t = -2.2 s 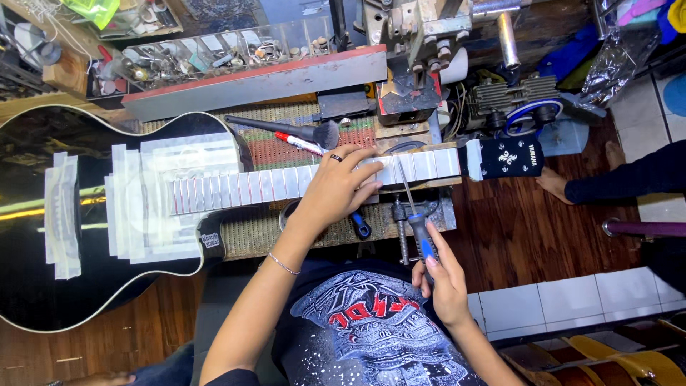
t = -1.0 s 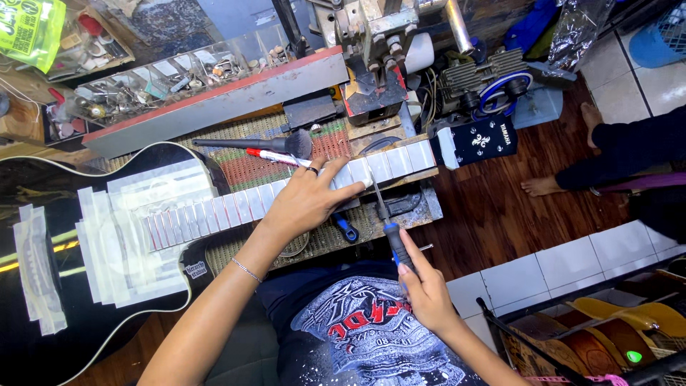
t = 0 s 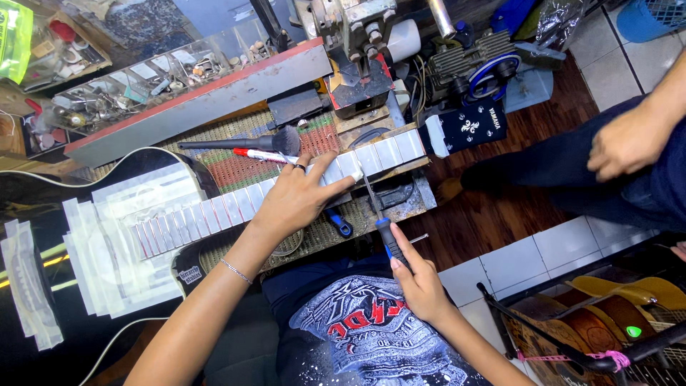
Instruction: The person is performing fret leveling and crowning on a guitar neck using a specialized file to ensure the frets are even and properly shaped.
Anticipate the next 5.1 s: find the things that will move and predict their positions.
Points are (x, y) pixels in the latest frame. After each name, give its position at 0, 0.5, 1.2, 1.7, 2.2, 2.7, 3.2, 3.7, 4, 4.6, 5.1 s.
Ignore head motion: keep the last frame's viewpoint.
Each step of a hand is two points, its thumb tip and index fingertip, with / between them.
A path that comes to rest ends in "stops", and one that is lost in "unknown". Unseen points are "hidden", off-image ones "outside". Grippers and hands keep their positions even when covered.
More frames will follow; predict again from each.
fret file with blue and grey handle: (383, 223) (389, 223) (384, 223) (375, 203) (376, 202) (378, 204) (381, 212) (386, 222) (378, 199) (387, 225) (385, 226)
left hand: (324, 188)/(352, 176) (321, 188)/(350, 177) (323, 189)/(351, 176) (336, 190)/(351, 176) stops
right hand: (395, 263)/(394, 227) (408, 260)/(404, 227) (397, 263)/(396, 229) (389, 247)/(382, 209) (394, 242)/(387, 211) (398, 242)/(390, 210) (403, 243)/(392, 213) (404, 255)/(396, 222) (399, 234)/(391, 203) (405, 261)/(398, 228) (399, 264)/(394, 230)

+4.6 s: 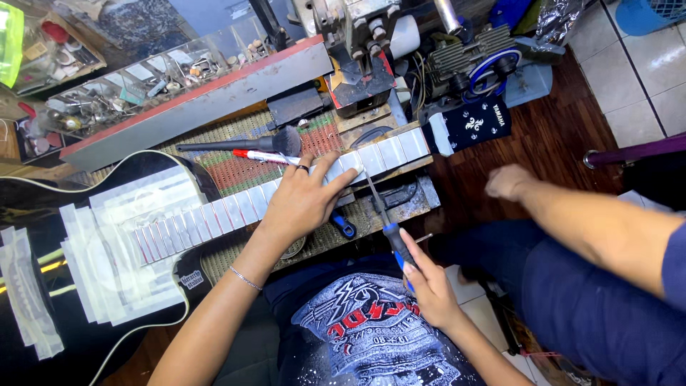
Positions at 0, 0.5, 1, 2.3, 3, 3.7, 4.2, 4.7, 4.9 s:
fret file with blue and grey handle: (390, 228) (388, 229) (388, 223) (386, 220) (389, 221) (382, 204) (386, 213) (385, 227) (384, 220)
right hand: (409, 264)/(401, 231) (404, 268)/(397, 233) (407, 256)/(400, 223) (406, 256)/(399, 222) (414, 252)/(404, 220) (407, 239)/(397, 208) (402, 253)/(398, 221) (391, 266)/(392, 236) (391, 261)/(392, 229)

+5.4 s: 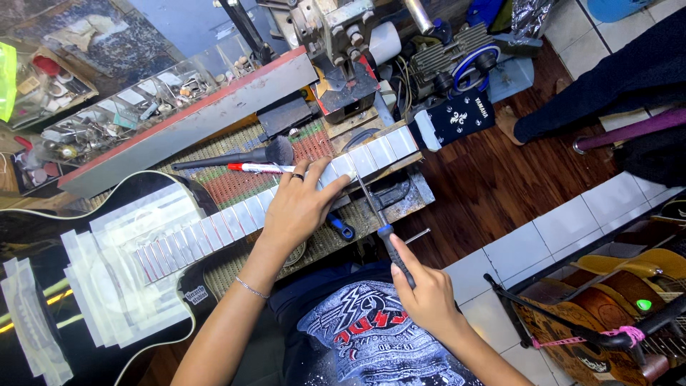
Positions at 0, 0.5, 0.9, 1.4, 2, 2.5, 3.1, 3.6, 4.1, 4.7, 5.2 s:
fret file with blue and grey handle: (385, 231) (383, 229) (383, 229) (373, 207) (380, 218) (381, 223) (373, 210) (369, 201) (375, 209) (387, 232) (388, 216)
right hand: (397, 268)/(390, 239) (392, 264)/(391, 232) (393, 265)/(392, 231) (388, 252)/(381, 218) (392, 257)/(386, 224) (394, 261)/(391, 228) (386, 249)/(383, 218) (381, 241)/(377, 213) (382, 245)/(378, 218) (393, 263)/(390, 237) (397, 256)/(401, 224)

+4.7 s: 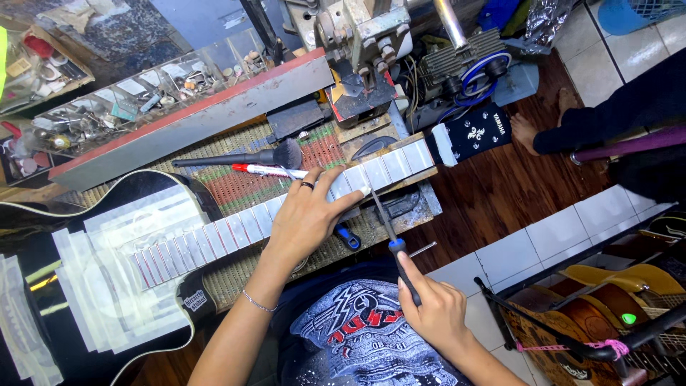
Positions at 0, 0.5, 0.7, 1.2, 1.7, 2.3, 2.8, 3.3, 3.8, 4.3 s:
fret file with blue and grey handle: (397, 246) (398, 228) (398, 242) (394, 244) (385, 212) (389, 217) (389, 212) stops
right hand: (401, 278)/(400, 252) (405, 271)/(411, 238) (403, 283)/(408, 248) (400, 290)/(403, 247) (393, 256)/(393, 221) (403, 256)/(402, 217) (401, 251)/(400, 213) stops

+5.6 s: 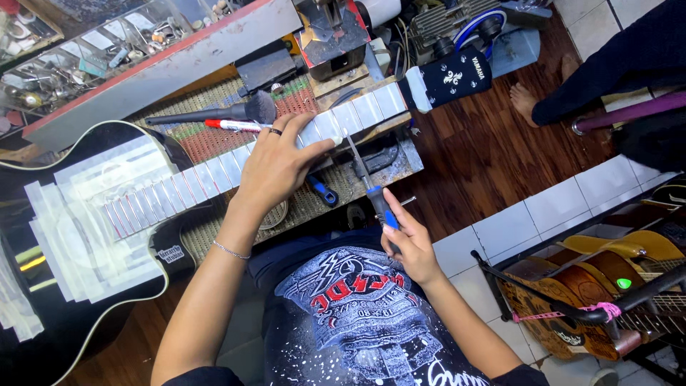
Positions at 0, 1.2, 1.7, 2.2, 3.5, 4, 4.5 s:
fret file with blue and grey handle: (374, 191) (366, 177) (362, 186) (357, 169) (361, 178) (371, 181) (363, 173)
right hand: (387, 227)/(385, 191) (381, 213)/(376, 177) (365, 225)/(367, 191) (363, 214)/(359, 183) (366, 221)/(365, 186) (378, 220)/(379, 187) (371, 214)/(371, 178)

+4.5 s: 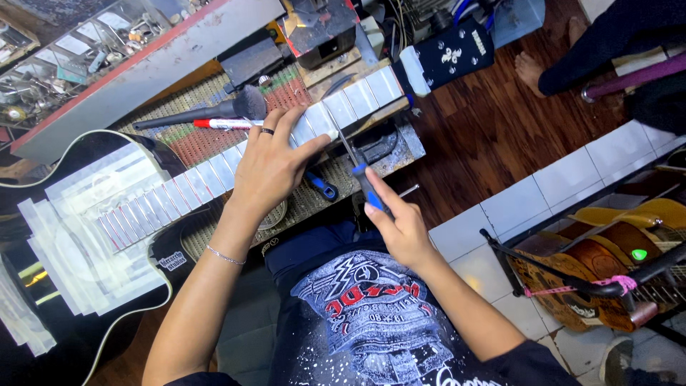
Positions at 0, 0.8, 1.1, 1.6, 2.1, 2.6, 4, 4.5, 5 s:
fret file with blue and grey handle: (360, 170) (373, 193) (359, 169) (359, 171) (361, 172) (359, 165) (354, 165) (359, 167) (365, 180)
right hand: (371, 213)/(368, 175) (388, 227)/(383, 190) (373, 204)/(370, 169) (373, 208)/(370, 174) (375, 208)/(371, 172) (375, 202)/(370, 166) (368, 206)/(366, 168) (381, 204)/(372, 166) (386, 213)/(377, 176)

